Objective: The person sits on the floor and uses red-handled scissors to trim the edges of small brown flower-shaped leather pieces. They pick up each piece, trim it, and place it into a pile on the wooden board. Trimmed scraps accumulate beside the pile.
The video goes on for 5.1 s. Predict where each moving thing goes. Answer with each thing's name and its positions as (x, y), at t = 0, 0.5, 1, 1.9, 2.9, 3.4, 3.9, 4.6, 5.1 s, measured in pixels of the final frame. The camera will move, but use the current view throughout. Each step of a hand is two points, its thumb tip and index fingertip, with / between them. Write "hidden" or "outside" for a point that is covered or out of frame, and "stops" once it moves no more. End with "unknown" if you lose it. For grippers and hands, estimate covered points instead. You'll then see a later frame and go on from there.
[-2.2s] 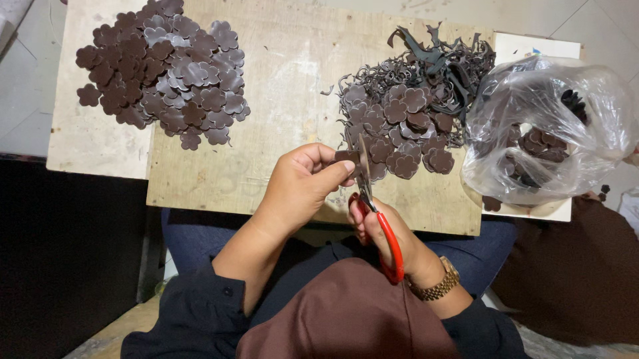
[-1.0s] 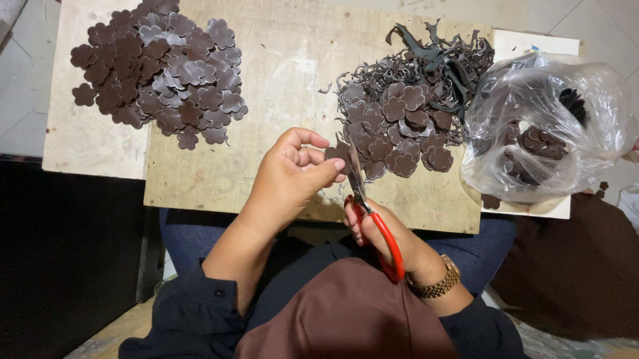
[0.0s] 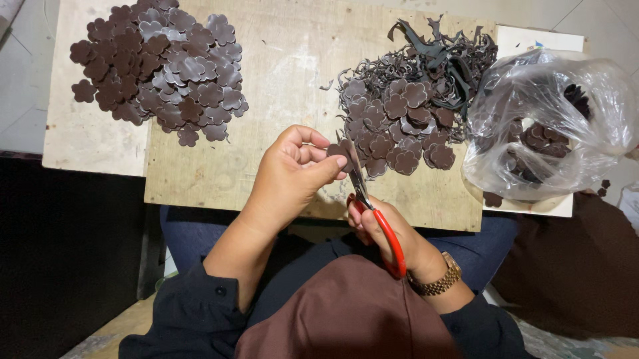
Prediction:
brown leather flower piece: (340, 157) (342, 158) (346, 163) (339, 165) (353, 170) stops
left hand: (339, 160)/(327, 145) (342, 164)/(332, 153) (347, 169)/(340, 163) (343, 168)/(339, 164) (354, 172)/(350, 177) (350, 171)/(349, 175) (349, 172)/(347, 178) (349, 171)/(349, 171) (351, 169)/(350, 167)
right hand: (365, 213)/(356, 225) (368, 215)/(353, 221) (371, 217)/(350, 220) (362, 216)/(351, 224) (379, 222)/(344, 216) (379, 225)/(345, 218) (375, 222)/(340, 200) (370, 220)/(346, 217) (364, 211)/(354, 219)

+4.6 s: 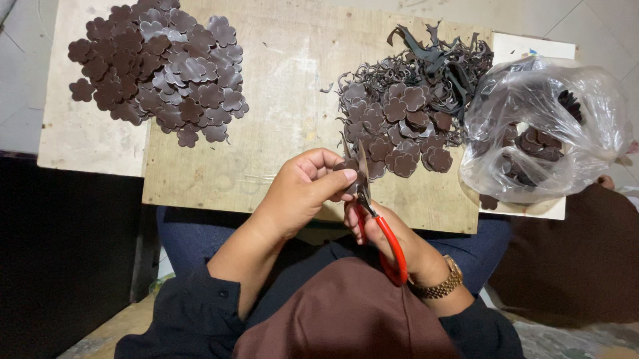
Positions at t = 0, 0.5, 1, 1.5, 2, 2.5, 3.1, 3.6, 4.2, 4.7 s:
brown leather flower piece: (348, 175) (352, 172) (351, 169) (343, 169) (338, 173) (338, 173) (334, 174) (330, 173) (327, 165) (331, 166)
left hand: (349, 173)/(349, 173) (351, 171)/(349, 169) (350, 169)/(350, 163) (342, 163)/(342, 162) (340, 167)/(341, 169) (340, 167)/(341, 170) (338, 167)/(339, 168) (336, 170)/(335, 173) (335, 171)/(330, 164) (338, 171)/(341, 171)
right hand: (369, 221)/(344, 219) (364, 213)/(352, 221) (367, 210)/(357, 225) (366, 209)/(356, 225) (362, 219)/(346, 227) (362, 215)/(352, 230) (359, 216)/(353, 231) (358, 222)/(351, 230) (357, 214)/(354, 230) (358, 220)/(347, 227)

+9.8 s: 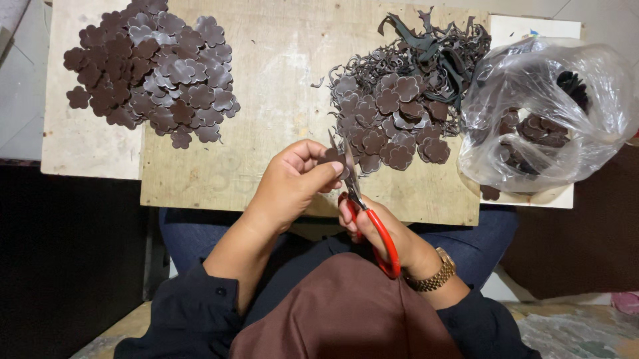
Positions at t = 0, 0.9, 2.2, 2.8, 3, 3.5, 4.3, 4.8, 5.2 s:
red-handled scissors: (362, 206) (364, 208) (364, 208) (365, 206) (364, 204) (363, 203) (444, 172) (450, 166) (438, 164)
brown leather flower piece: (333, 164) (339, 169) (341, 169) (344, 172) (343, 172) (339, 172) (290, 154) hidden hidden
left hand: (336, 165)/(335, 161) (342, 170)/(341, 169) (340, 171)/(340, 173) (341, 170)/(339, 169) (341, 168)/(339, 166) (336, 168)/(335, 165) (297, 145)/(296, 136) (263, 120)/(222, 84) (350, 164)/(310, 113)
right hand: (359, 215)/(346, 223) (367, 214)/(338, 211) (366, 219)/(346, 222) (362, 212)/(344, 217) (359, 210)/(349, 219) (357, 210)/(353, 223) (427, 169)/(417, 177) (424, 160)/(417, 172) (411, 155)/(402, 168)

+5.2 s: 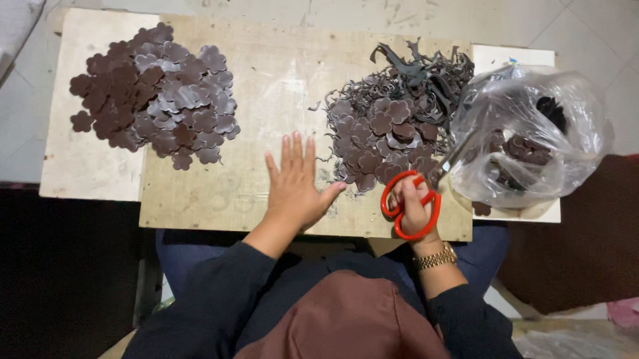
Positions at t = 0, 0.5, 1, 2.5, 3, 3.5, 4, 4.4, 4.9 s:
red-handled scissors: (431, 182) (428, 181) (432, 179) (419, 173) (423, 174) (380, 201) (377, 221) stops
brown leather flower piece: hidden hidden hidden (358, 141) (317, 133) (337, 147) (352, 166) (352, 173) (350, 174)
left hand: (346, 183)/(307, 134) (376, 176)/(370, 143) (357, 156)/(356, 147) (347, 150)/(350, 147) (313, 129)/(300, 117) (335, 157)/(332, 151) (349, 173)/(345, 169) (351, 184)/(345, 181) (351, 184)/(344, 178)
right hand: (405, 173)/(397, 186) (402, 172)/(392, 187) (403, 175)/(396, 188) (390, 163)/(382, 176) (396, 163)/(388, 175) (359, 222)/(355, 209) (385, 248)/(348, 229) (393, 250)/(348, 231) (394, 252)/(357, 241)

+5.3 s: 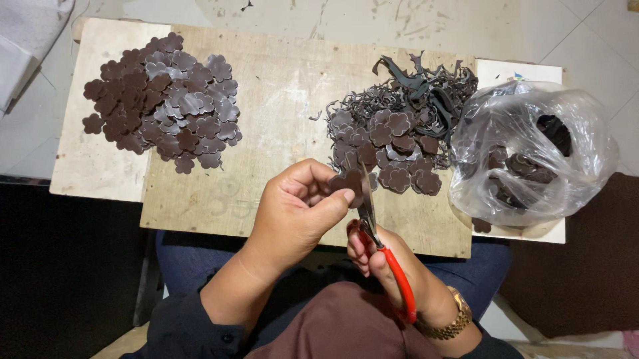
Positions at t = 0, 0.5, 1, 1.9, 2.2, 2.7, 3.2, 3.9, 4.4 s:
brown leather flower piece: (346, 186) (351, 187) (349, 187) (353, 197) (348, 196) (354, 199) (359, 200) (348, 192) (329, 180)
left hand: (348, 196)/(342, 190) (349, 197)/(342, 192) (349, 196)/(342, 189) (353, 199)/(348, 203) (349, 194)/(347, 192) (352, 200)/(349, 199) (355, 200)/(352, 207) (345, 194)/(343, 188) (330, 184)/(331, 179)
right hand: (381, 259)/(358, 254) (377, 261)/(350, 250) (375, 258)/(348, 249) (377, 261)/(344, 250) (375, 259)/(345, 249) (373, 250)/(343, 244) (370, 244)/(348, 245) (368, 239)/(358, 248) (359, 250)/(341, 242)

